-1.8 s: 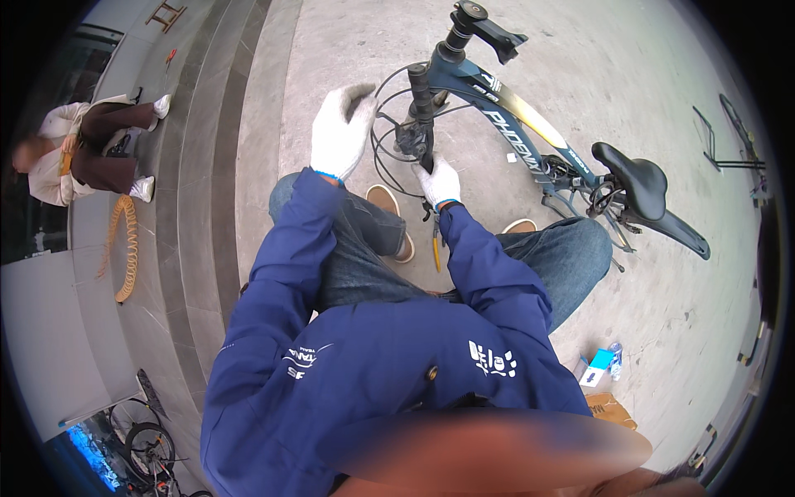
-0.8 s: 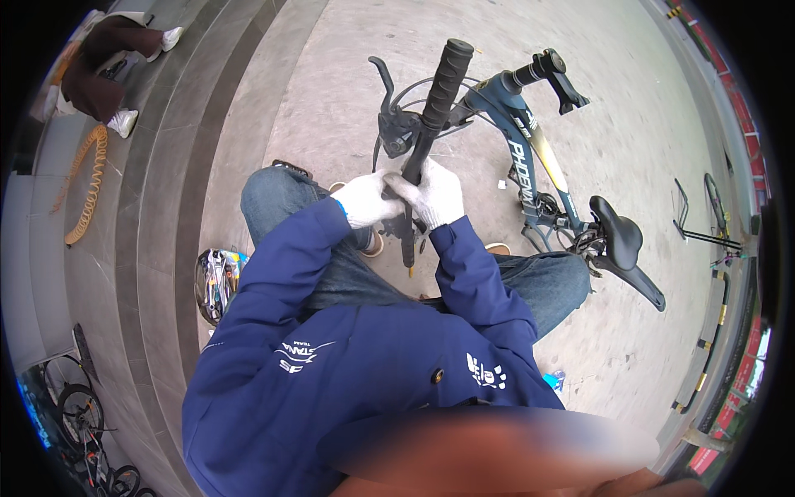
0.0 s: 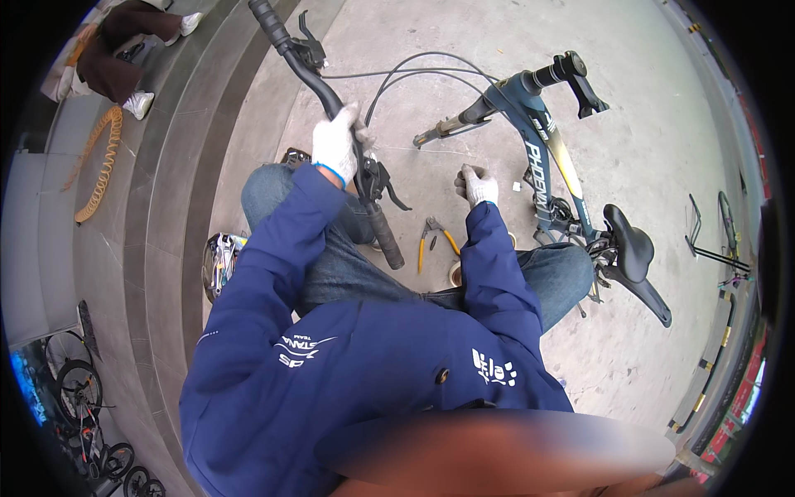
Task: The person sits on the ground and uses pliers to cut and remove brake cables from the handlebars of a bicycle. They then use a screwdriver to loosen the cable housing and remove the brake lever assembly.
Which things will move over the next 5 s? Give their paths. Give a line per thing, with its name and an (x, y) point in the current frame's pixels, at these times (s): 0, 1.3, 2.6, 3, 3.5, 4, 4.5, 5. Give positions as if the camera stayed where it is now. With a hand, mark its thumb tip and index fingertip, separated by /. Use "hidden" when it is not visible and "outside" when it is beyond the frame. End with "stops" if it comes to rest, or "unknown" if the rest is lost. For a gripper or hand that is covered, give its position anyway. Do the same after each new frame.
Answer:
black handlebar with brake levers: (344, 128) (325, 103) (332, 107) (333, 112) (333, 120) (337, 119) stops
yellow-handled cable cutter pliers: (434, 236) (417, 233) (393, 141) (383, 142) (366, 153) (342, 161) (324, 160) (319, 153)
left hand: (354, 104)/(353, 112) (333, 77)/(339, 90) (340, 81)/(345, 93) (339, 84)/(345, 99) (344, 93)/(351, 109) (346, 89)/(358, 105) stops
right hand: (463, 164)/(463, 169) (435, 248)/(442, 241) (460, 172)/(451, 165) (438, 162)/(425, 152) (425, 172)/(403, 162) (428, 175)/(405, 165) (429, 166)/(407, 150) (435, 153)/(412, 140)

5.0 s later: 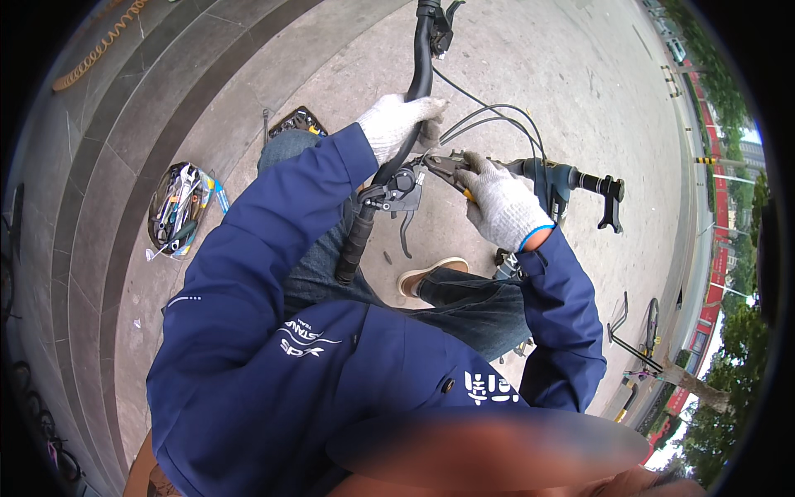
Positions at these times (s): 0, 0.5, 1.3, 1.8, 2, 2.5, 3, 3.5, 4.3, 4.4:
black handlebar with brake levers: (416, 114) (416, 113) (417, 116) (417, 120) (417, 119) (413, 120) (422, 123) (422, 130) (430, 131) (419, 123)
yellow-handled cable cutter pliers: (457, 176) (460, 171) (455, 185) (449, 191) (453, 191) (486, 202) (519, 140) (510, 131) (526, 149) (526, 153)
left hand: (443, 100)/(441, 117) (443, 102)/(441, 117) (443, 104)/(443, 119) (443, 108)/(444, 124) (443, 106)/(445, 121) (438, 110)/(440, 118) (452, 137)/(450, 133) (452, 149)/(454, 148) (460, 133)/(448, 149) (449, 122)/(438, 143)
right hand: (477, 196)/(460, 173) (476, 189)/(467, 167) (458, 201)/(463, 180) (442, 201)/(453, 193) (446, 199)/(456, 192) (475, 195)/(462, 200) (524, 121)/(509, 116) (492, 113)/(482, 108) (510, 145)/(496, 122) (512, 153)/(501, 125)

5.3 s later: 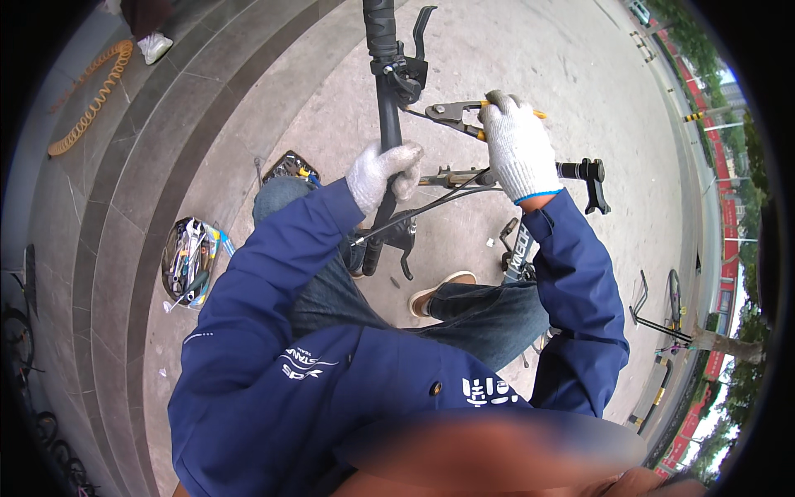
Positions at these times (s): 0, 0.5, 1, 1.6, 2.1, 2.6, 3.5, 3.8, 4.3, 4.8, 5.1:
black handlebar with brake levers: (391, 155) (396, 155) (398, 157) (396, 159) (397, 161) (397, 160) (383, 153) (374, 145) (371, 151) stops
yellow-handled cable cutter pliers: (475, 117) (459, 103) (452, 98) (443, 97) (450, 123) (447, 130) (503, 103) (544, 198) (455, 222) (434, 231) (427, 224)
left hand: (415, 150)/(406, 174) (421, 151)/(416, 172) (423, 154)/(415, 171) (421, 157)/(409, 176) (422, 164)/(413, 177) (423, 163)/(417, 174) (408, 143)/(401, 162) (395, 125)/(392, 146) stops
right hand: (494, 123)/(491, 110) (476, 99)/(475, 74) (456, 98)/(447, 65) (450, 119)/(442, 90) (466, 127)/(450, 98) (473, 140)/(458, 102) (512, 111)/(519, 101) (531, 179)/(515, 181) (446, 219)/(435, 213) (427, 251)/(419, 237) (430, 243)/(422, 217)

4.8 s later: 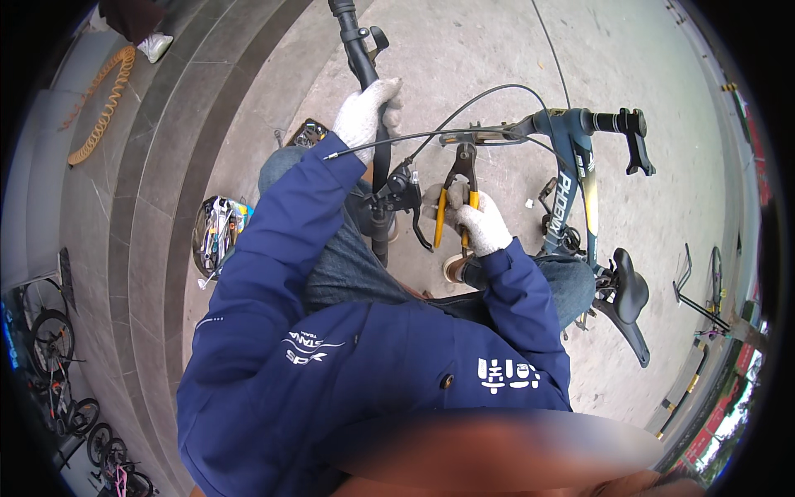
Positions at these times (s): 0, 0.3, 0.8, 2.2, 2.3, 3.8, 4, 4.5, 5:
yellow-handled cable cutter pliers: (458, 193) (452, 185) (445, 176) (438, 183) (437, 184) (426, 180) (423, 180) stops
right hand: (452, 214)/(443, 200) (455, 206)/(445, 177) (458, 201)/(450, 165) (439, 201)/(439, 174) (438, 201)/(438, 175) (425, 191)/(431, 183) (423, 191)/(430, 183) (423, 190)/(430, 183) (421, 188)/(430, 177)

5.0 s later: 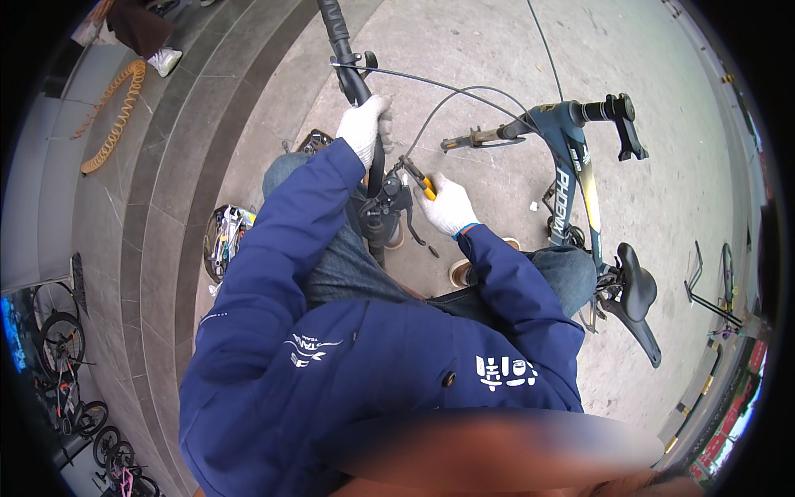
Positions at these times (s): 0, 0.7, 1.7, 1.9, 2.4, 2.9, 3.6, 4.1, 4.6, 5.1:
black handlebar with brake levers: (371, 124) (371, 123) (333, 101) (313, 95) (313, 86) (382, 125) (441, 137) stops
yellow-handled cable cutter pliers: (420, 180) (429, 180) (481, 161) (481, 159) (504, 143) (512, 159) (512, 156) (509, 158) (481, 161) (441, 187)
left hand: (386, 98)/(384, 116) (388, 96)/(388, 115) (322, 65)/(331, 81) (301, 58)/(311, 76) (300, 50)/(315, 64) (384, 104)/(385, 108) (396, 61)/(397, 65) (471, 188)/(471, 175) (465, 201)/(464, 198) (444, 170)/(445, 173)
right hand: (421, 191)/(430, 180) (426, 188)/(437, 185) (463, 167)/(464, 182) (466, 164)/(467, 175) (484, 145)/(474, 147) (515, 143)/(491, 146) (516, 142)/(490, 144) (493, 155)/(482, 147) (470, 161)/(460, 169) (444, 209)/(447, 209)

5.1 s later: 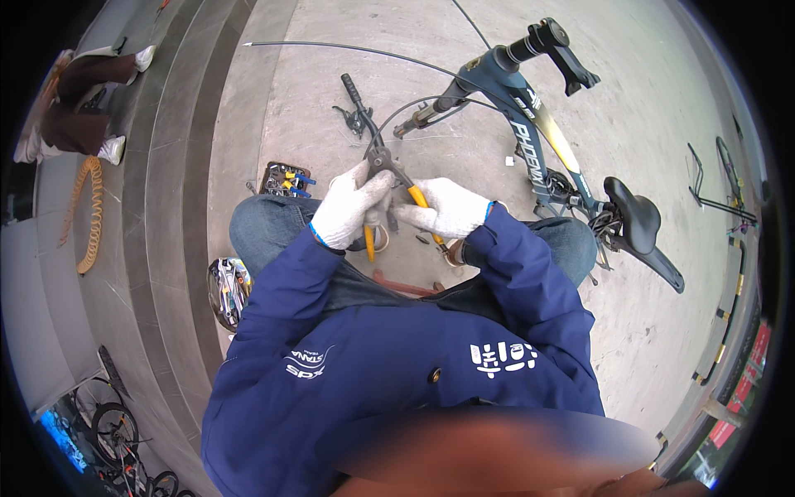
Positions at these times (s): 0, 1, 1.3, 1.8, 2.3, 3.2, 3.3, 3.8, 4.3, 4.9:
yellow-handled cable cutter pliers: (389, 189) (414, 197) (418, 196) (418, 198) (431, 212) (611, 279) (610, 274) (615, 278) stops
left hand: (383, 172)/(390, 172) (407, 167)/(415, 162) (409, 165)/(419, 159) (407, 173)/(417, 160) (420, 191)/(431, 171) outside outside outside stops
right hand: (397, 211)/(405, 207) (403, 220)/(392, 228) (408, 218)/(398, 218) (409, 222)/(399, 217) (425, 234)/(411, 235) (604, 286)/(605, 284) (607, 281)/(607, 280) (612, 260)/(614, 263) (613, 256)/(617, 256) (612, 251)/(619, 253)

